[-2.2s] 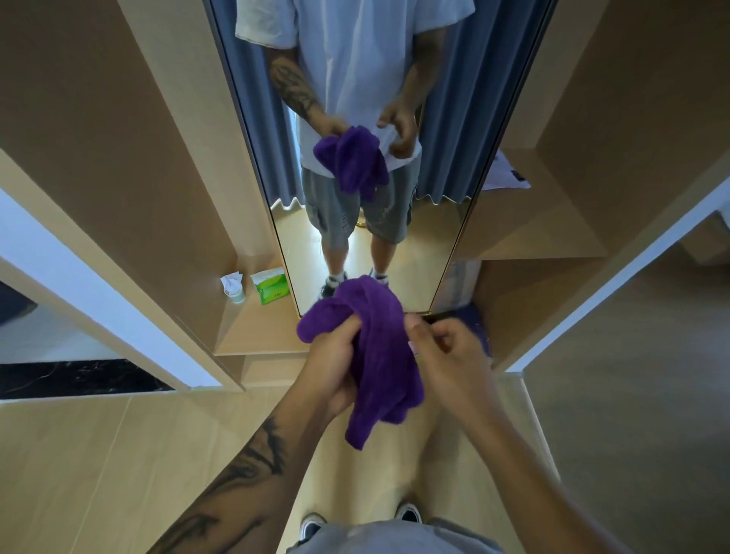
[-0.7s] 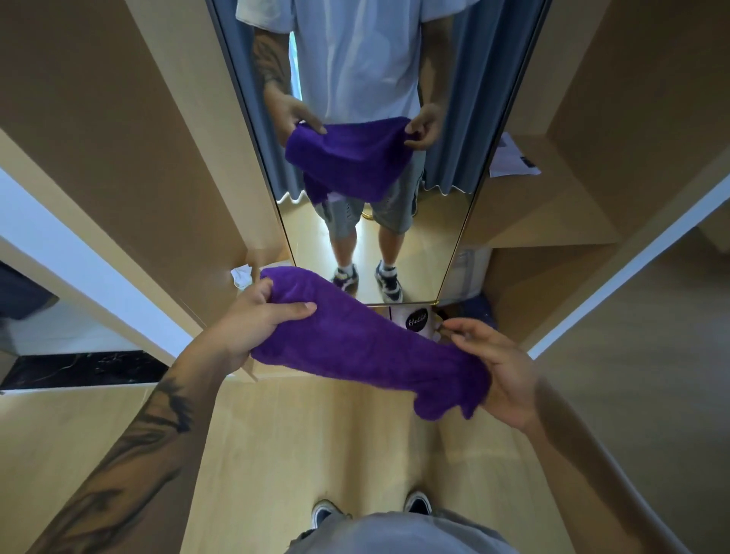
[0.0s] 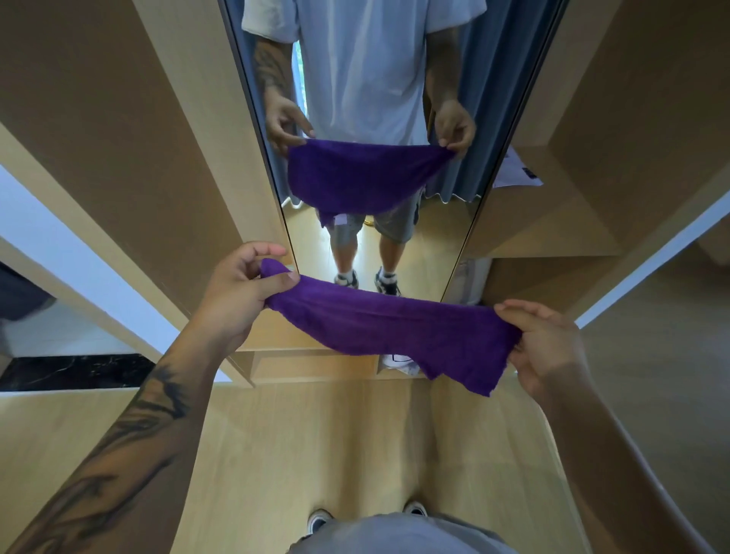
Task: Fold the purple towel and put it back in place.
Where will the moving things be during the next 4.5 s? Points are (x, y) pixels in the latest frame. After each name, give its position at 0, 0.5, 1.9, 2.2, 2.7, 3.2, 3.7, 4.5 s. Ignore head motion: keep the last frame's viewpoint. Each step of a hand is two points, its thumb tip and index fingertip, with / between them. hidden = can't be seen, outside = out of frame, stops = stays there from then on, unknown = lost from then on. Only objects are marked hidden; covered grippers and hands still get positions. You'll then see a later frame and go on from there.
purple towel: (388, 329) (394, 327) (403, 309) (402, 337) (388, 349) (376, 340) (369, 328) (334, 369)
left hand: (295, 281)/(287, 255) (283, 277)/(302, 250) (286, 284)/(286, 288) (301, 282)/(302, 291) (389, 298)/(380, 316) (375, 298)/(383, 298) (307, 287)/(314, 291) (305, 338)/(309, 322)
right hand: (495, 310)/(497, 302) (499, 316)/(508, 314) (539, 302)/(536, 294) (524, 308)/(526, 307) (415, 300)/(418, 299) (424, 303)/(427, 291) (412, 323)/(413, 296) (362, 373)/(370, 334)

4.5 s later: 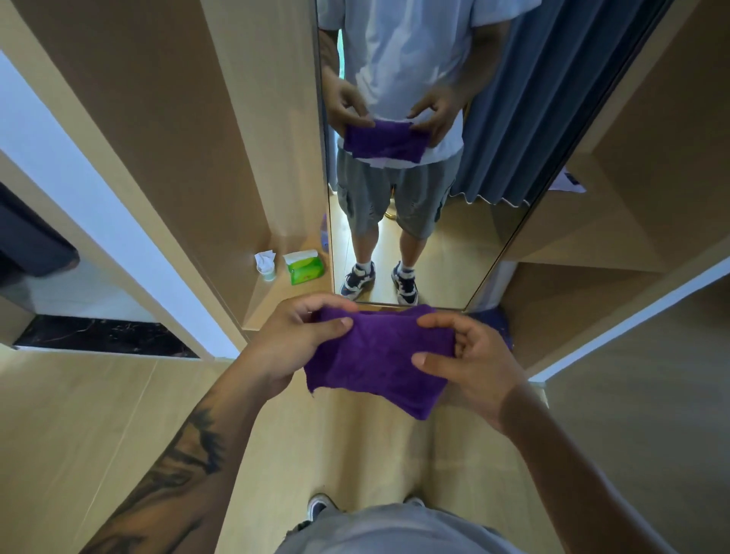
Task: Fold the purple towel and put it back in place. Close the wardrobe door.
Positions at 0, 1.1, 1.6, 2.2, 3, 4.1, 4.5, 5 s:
purple towel: (380, 358) (266, 313) (250, 282) (256, 290) (291, 309) stops
left hand: (352, 323)/(358, 307) (240, 318)/(241, 285) (228, 305)/(226, 287) (242, 282)/(246, 284) (281, 308)/(277, 297) (227, 241)/(234, 220) (261, 189)/(269, 161) (346, 137)/(337, 40)
right hand: (409, 365)/(417, 325) (307, 304)/(297, 291) (280, 292)/(270, 276) (280, 291)/(290, 283) (307, 314)/(311, 303) (241, 258)/(258, 239) (253, 228)/(268, 203) (413, 163)/(430, 114)

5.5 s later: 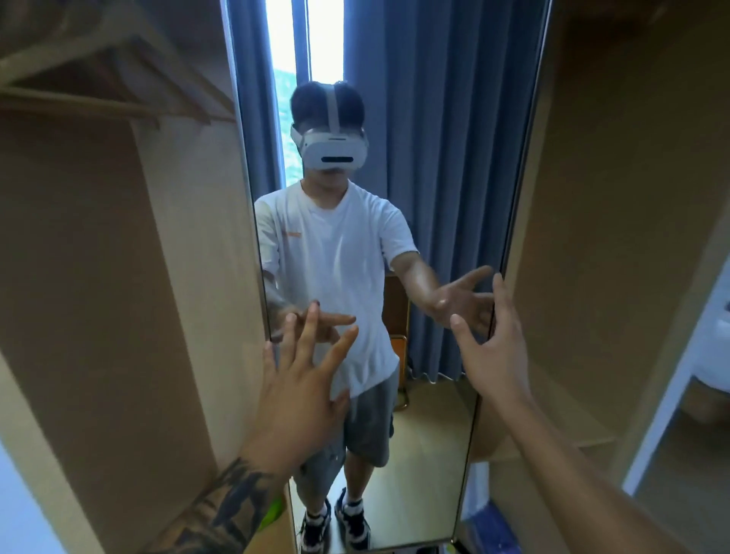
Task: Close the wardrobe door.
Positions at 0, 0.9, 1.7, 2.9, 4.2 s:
full-length mirror wardrobe door: (386, 268) (409, 255) (385, 248) (364, 252) (360, 264)
left hand: (350, 386)/(352, 319) (373, 386)/(354, 321) (329, 377)/(327, 320) (346, 350)/(333, 294) (342, 370)/(341, 317)
right hand: (456, 315)/(499, 272) (474, 384)/(495, 335) (382, 382)/(397, 330) (354, 334)/(372, 275) (354, 356)/(367, 289)

